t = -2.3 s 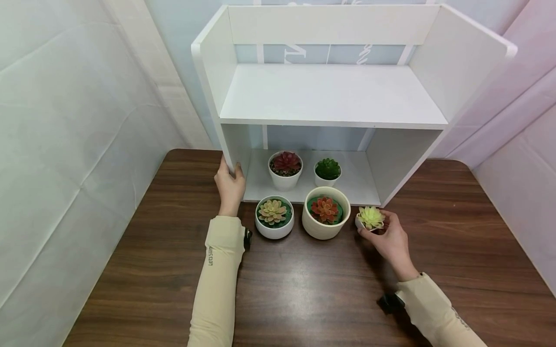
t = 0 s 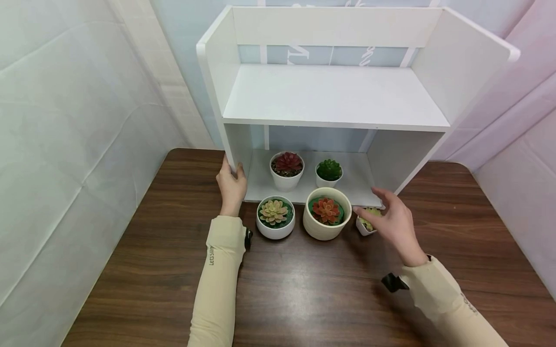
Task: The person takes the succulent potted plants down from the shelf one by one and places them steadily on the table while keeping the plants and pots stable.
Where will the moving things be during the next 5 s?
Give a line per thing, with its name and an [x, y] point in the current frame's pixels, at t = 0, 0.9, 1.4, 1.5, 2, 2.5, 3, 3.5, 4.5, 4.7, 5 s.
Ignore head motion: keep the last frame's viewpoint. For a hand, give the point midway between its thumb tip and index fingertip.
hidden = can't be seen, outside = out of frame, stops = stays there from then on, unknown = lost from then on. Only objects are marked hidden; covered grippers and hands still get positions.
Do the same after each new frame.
right hand: [371, 198] [340, 188] [320, 180] [316, 179] [304, 177] [294, 176] [295, 172] [295, 169] stops

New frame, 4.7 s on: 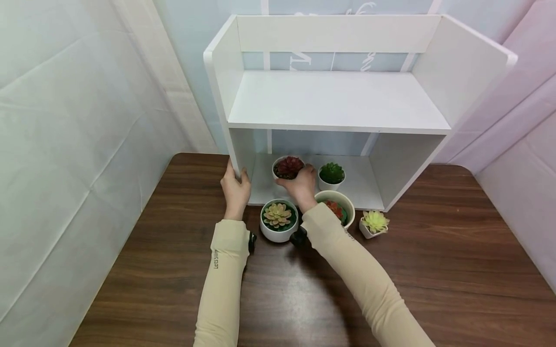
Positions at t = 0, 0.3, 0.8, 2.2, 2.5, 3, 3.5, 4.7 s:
pink-red succulent in white pot: [288, 171] [287, 172] [289, 173] [296, 177] [296, 181] [294, 189] [292, 201] [290, 227]
right hand: [295, 171] [295, 171] [295, 171] [303, 179] [304, 184] [304, 192] [302, 204] [299, 232]

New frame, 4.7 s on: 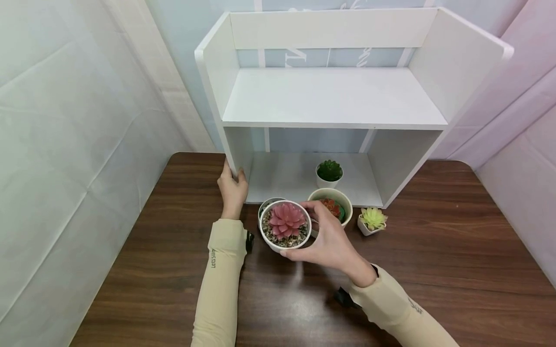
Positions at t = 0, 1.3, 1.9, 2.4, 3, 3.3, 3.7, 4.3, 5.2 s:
pink-red succulent in white pot: [285, 226] [281, 250] stops
right hand: [295, 230] [289, 255] [289, 256] [291, 255] [291, 253] [292, 252] [292, 251] [293, 251] [305, 233]

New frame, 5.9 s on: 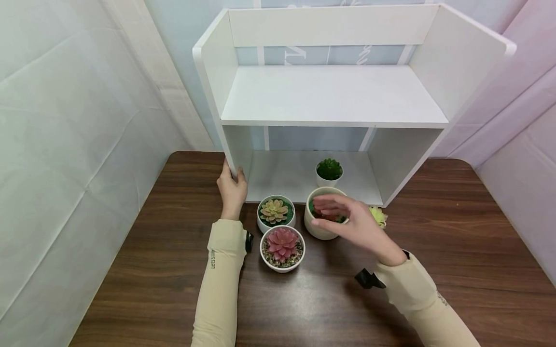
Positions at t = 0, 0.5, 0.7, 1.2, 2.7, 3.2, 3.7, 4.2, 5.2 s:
right hand: [319, 213] [336, 196] [341, 190] [348, 174] [348, 176] [346, 175] [342, 174] [340, 173] [338, 172]

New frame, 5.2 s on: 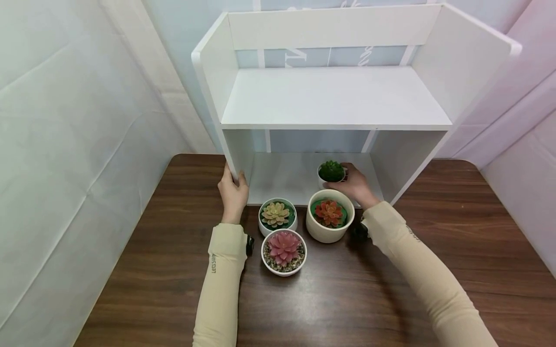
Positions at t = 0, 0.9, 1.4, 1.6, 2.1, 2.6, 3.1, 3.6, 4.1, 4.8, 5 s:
dark green succulent in white pot: [331, 173] [334, 173] [336, 171] [337, 169] [341, 167] [344, 166] [344, 166] [347, 168] [344, 172] [342, 182] [342, 184]
right hand: [340, 174] [342, 172] [344, 170] [346, 168] [349, 165] [352, 164] [354, 164] [355, 166] [352, 171] [351, 182] [350, 185]

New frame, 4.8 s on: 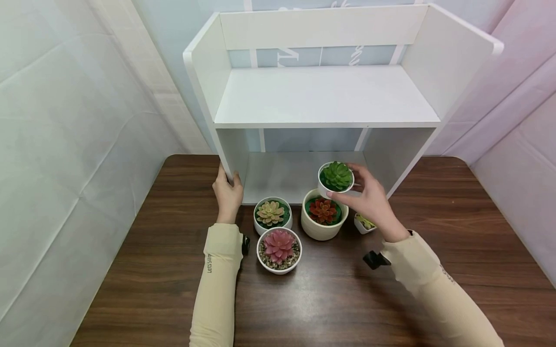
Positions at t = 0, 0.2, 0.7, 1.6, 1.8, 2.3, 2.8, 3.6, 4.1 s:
dark green succulent in white pot: [335, 179] [335, 181] [334, 192] [333, 206] [333, 211] [335, 217] [337, 226] [335, 239] [333, 245]
right hand: [344, 180] [343, 182] [343, 192] [341, 207] [342, 212] [341, 219] [344, 229] [342, 243] [340, 249]

